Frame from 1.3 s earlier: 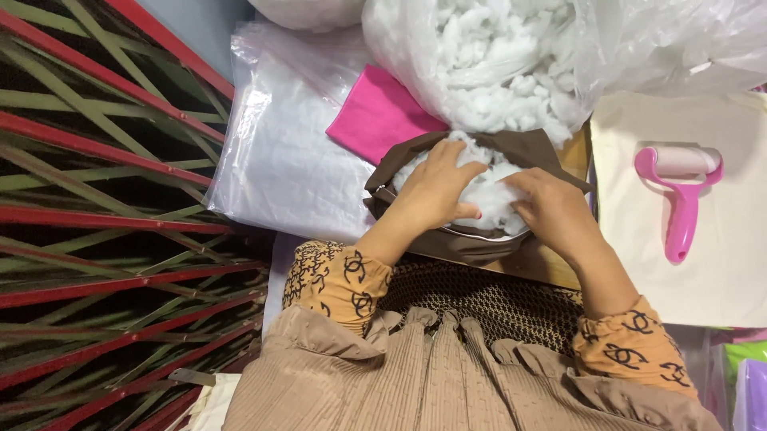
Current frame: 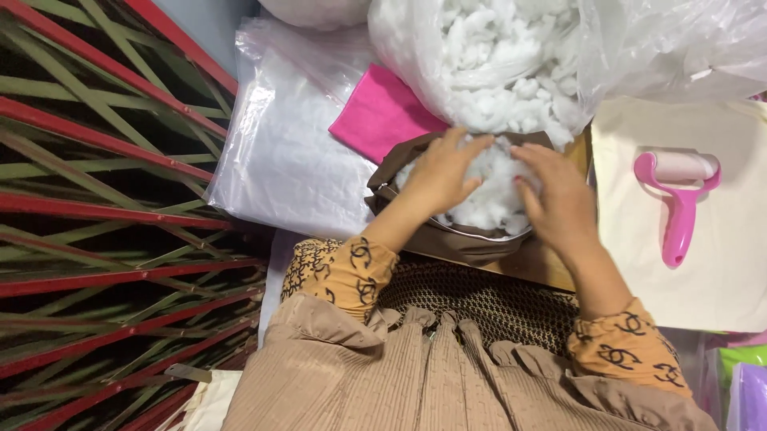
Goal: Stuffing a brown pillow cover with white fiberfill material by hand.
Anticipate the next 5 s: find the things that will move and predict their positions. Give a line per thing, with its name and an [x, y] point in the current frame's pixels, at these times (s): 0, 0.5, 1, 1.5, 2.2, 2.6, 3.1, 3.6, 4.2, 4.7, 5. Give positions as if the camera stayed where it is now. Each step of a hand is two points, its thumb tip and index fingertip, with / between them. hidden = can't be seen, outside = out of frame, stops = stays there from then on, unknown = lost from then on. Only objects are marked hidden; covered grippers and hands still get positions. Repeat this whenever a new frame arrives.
brown pillow cover: [470, 204] [473, 203] [473, 205] [471, 201] [471, 199] [474, 199] [474, 201] [490, 205] [486, 206] [489, 199] [484, 200]
white fiberfill clump: [482, 187] [481, 191] [469, 194] [485, 187] [468, 183] [481, 188] [466, 191] [497, 192] stops
left hand: [475, 178]/[486, 141] [448, 193]/[455, 179] [448, 232]/[433, 199] [501, 217]/[508, 168] [461, 219]/[467, 198] [472, 199]/[472, 161] [433, 214]/[445, 186] [473, 203]/[477, 172] [440, 213]/[452, 180] [488, 203]/[503, 170] [492, 193]/[488, 191]
right hand: [515, 182]/[511, 153] [519, 193]/[502, 166] [479, 219]/[480, 192] [541, 235]/[552, 184] [471, 195]/[473, 169] [497, 207]/[496, 158] [471, 216]/[466, 187] [519, 216]/[521, 166] [543, 210]/[543, 170] [521, 216]/[520, 203] [527, 199]/[526, 171]

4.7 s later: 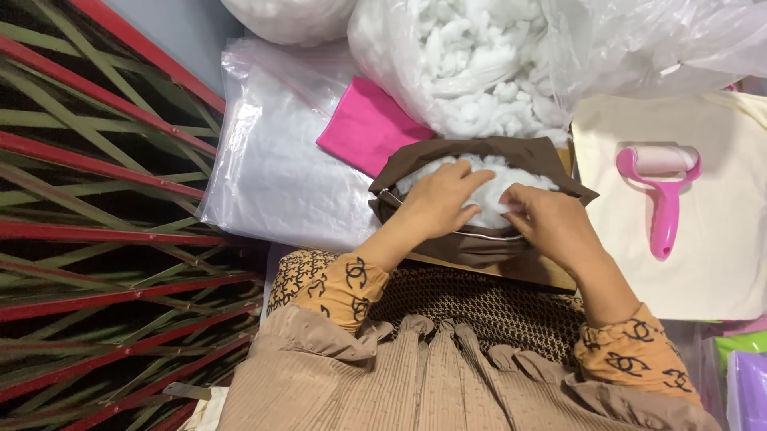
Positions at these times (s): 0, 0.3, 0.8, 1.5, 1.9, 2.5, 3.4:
left hand: [475, 207]/[488, 175] [478, 198]/[475, 196] [487, 209]/[475, 204] [464, 194]/[473, 183] [463, 217]/[464, 192] [418, 179]/[414, 159] [404, 174]/[402, 156]
right hand: [508, 218]/[506, 205] [511, 202]/[509, 174] [488, 190]/[484, 196] [492, 190]/[499, 193] [479, 205]/[474, 183] [559, 186]/[558, 165] [589, 172]/[598, 152]

